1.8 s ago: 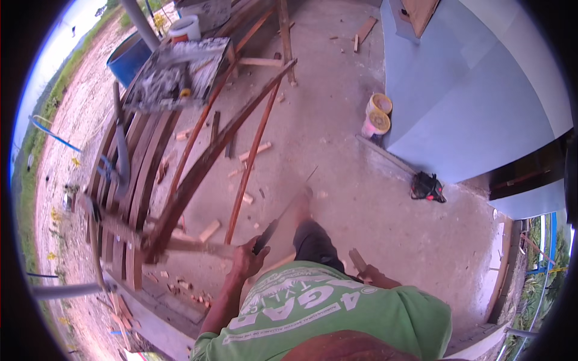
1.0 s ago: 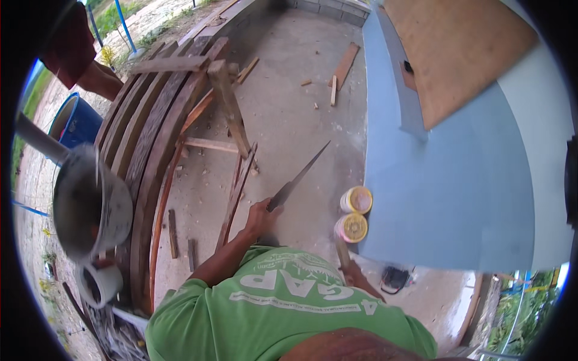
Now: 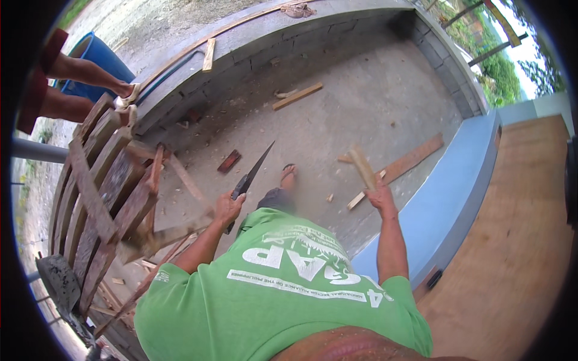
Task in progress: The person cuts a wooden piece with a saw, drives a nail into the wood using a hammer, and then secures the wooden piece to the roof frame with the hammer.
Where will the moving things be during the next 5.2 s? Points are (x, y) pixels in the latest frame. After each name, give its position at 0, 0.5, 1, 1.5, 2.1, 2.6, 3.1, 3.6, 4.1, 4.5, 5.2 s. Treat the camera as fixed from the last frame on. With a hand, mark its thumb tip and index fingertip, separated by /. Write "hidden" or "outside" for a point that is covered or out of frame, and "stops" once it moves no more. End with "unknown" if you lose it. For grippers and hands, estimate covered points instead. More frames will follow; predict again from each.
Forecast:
hand saw with dark handle: (249, 177) (267, 116) (311, 143) (323, 85) (350, 40) (361, 32) (349, 19) (301, 15) (283, 23) (281, 25) (294, 19)
short pale wooden piece: (367, 173) (374, 64) outside outside (272, 16) outside outside outside outside outside outside
left hand: (244, 194)/(240, 197) (265, 126)/(258, 133) (319, 145)/(321, 156) (340, 83)/(344, 89) (363, 30)/(367, 31) (369, 22)/(371, 25) (360, 13)/(362, 18) (318, 9)/(318, 15) (298, 12)/(296, 19) (297, 15)/(295, 22) (311, 8)/(310, 15)
right hand: (366, 192)/(376, 177) (369, 108)/(367, 99) (322, 34)/(312, 32) (282, 31)/(276, 35) (270, 36)/(262, 39) (330, 6)/(327, 10) outside (249, 12)/(247, 14) (263, 43)/(263, 46) stops

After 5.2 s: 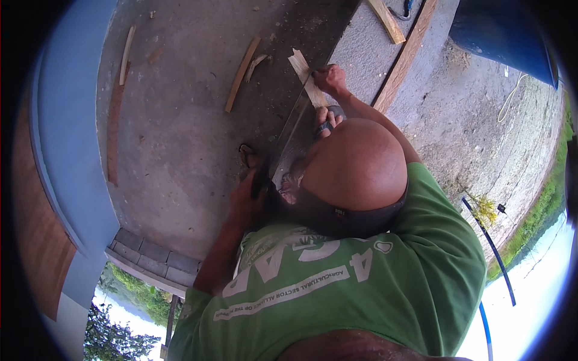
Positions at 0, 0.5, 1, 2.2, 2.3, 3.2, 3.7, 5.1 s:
hand saw with dark handle: (282, 140) (305, 92) (303, 85) (306, 82) (301, 93) (295, 100) (287, 125) (289, 126)
short pale wooden piece: (314, 92) (315, 86) (299, 90) (292, 100) (296, 101) (303, 92) (295, 96) (253, 132)
left hand: (267, 186)/(257, 166) (286, 140)/(278, 123) (288, 132)/(280, 116) (292, 124)/(284, 109) (286, 143)/(277, 125) (281, 147)/(272, 131) (274, 166)/(266, 147) (279, 171)/(270, 151)
right hand: (313, 73)/(316, 73) (313, 72)/(315, 75) (312, 72)/(315, 73) (312, 93)/(316, 91) (315, 93)/(319, 91) (315, 93)/(317, 90) (318, 92)/(319, 88) (320, 100)/(324, 82)

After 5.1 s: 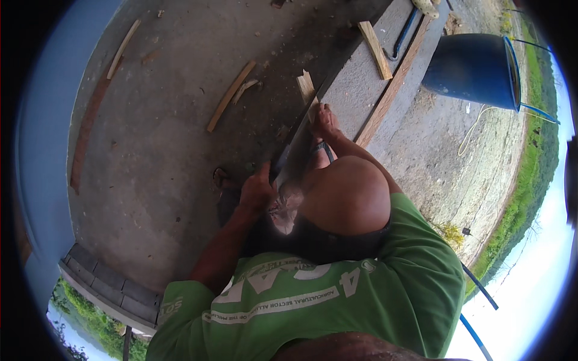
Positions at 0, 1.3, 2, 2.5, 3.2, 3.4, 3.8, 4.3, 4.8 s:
hand saw with dark handle: (291, 140) (286, 149) (296, 105) (295, 101) (286, 141) (279, 158) (282, 159) (286, 154) (286, 146)
short pale wooden piece: (313, 107) (305, 111) (296, 112) (293, 109) (303, 111) (304, 109) (306, 109) (309, 110) (304, 112)
left hand: (275, 183)/(267, 163) (269, 193)/(260, 174) (281, 146)/(273, 130) (283, 142)/(274, 128) (274, 179)/(265, 162) (262, 206)/(252, 188) (265, 208)/(256, 187) (264, 205)/(256, 185) (273, 191)/(265, 172)
right hand: (312, 124)/(318, 107) (309, 123)/(312, 112) (299, 126)/(302, 110) (298, 124)/(301, 111) (303, 126)/(307, 114) stops

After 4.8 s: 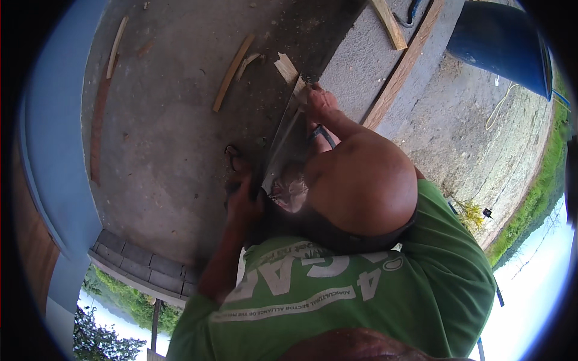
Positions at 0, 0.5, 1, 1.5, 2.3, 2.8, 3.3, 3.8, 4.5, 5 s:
hand saw with dark handle: (276, 135) (276, 132) (284, 120) (283, 111) (280, 110) (276, 122) (273, 134) (273, 143) (290, 73) (287, 74)
short pale wooden piece: (300, 89) (297, 89) (299, 89) (296, 92) (293, 87) (294, 88) (293, 88) (299, 87) (291, 96) (291, 97)
left hand: (265, 186)/(256, 166) (263, 180)/(254, 161) (268, 167)/(258, 148) (272, 152)/(262, 135) (265, 159)/(255, 142) (268, 168)/(257, 149) (261, 181)/(251, 161) (261, 196)/(251, 176) (278, 124)/(267, 108) (278, 119)/(269, 107)
right hand: (301, 108)/(306, 93) (301, 108)/(305, 92) (303, 106)/(303, 92) (299, 106)/(301, 90) (297, 108)/(298, 89) (298, 110)/(300, 91) (300, 109)/(302, 93) (303, 108)/(306, 92) (293, 111)/(296, 94) (291, 110)/(292, 95)

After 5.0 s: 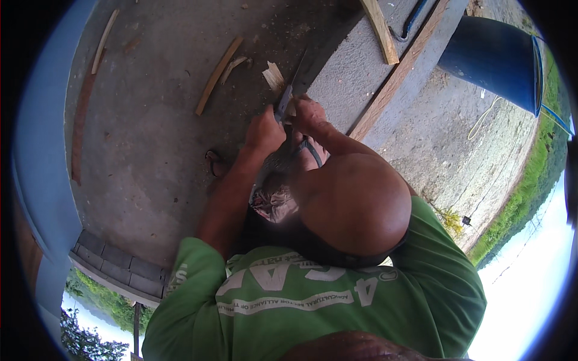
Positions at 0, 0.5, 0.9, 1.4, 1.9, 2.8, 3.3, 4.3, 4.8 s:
hand saw with dark handle: (291, 83) (287, 85) (270, 150) (186, 134) (174, 167) (181, 176) (197, 138) (221, 147) (203, 150)
short pale wooden piece: (291, 106) (288, 105) (305, 103) (301, 110) (303, 124) (335, 91) (315, 96) (319, 100) (321, 101)
left hand: (277, 127)/(269, 114) (272, 134)/(265, 123) (250, 206)/(245, 182) (181, 176)/(176, 166) (166, 197)/(161, 189) (173, 204)/(170, 196) (190, 173)/(185, 164) (204, 183)/(200, 174) (188, 187)/(182, 179)
right hand: (289, 120)/(293, 105) (290, 118)/(295, 103) (303, 119)/(307, 104) (305, 118)/(315, 101) (320, 130)/(336, 124) (377, 93)/(374, 97) (341, 103)/(360, 113) (335, 116)/(355, 105) (359, 153)/(374, 143)

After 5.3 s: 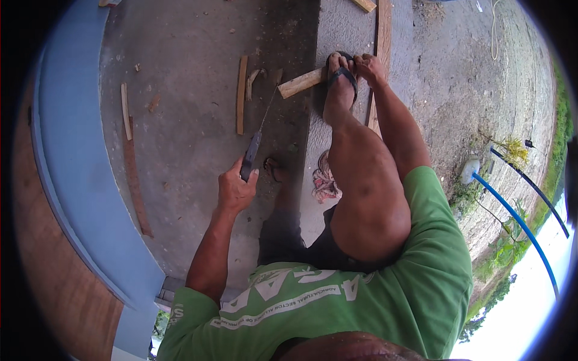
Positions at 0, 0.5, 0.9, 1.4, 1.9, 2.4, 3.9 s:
hand saw with dark handle: (259, 132) (268, 137) (286, 125) (293, 117) (295, 121) (295, 121) (296, 135)
left hand: (257, 170)/(249, 155) (266, 178)/(258, 164) (279, 164)/(271, 147) (292, 160)/(283, 144) (296, 162)/(285, 147) (296, 162)/(285, 148) (295, 173)/(286, 159)
right hand: (357, 61)/(361, 58) (353, 52)/(359, 54) (347, 53)/(354, 53) (347, 48)/(356, 49) (319, 73)/(319, 73) (316, 70)/(316, 70) (317, 87)/(320, 71)

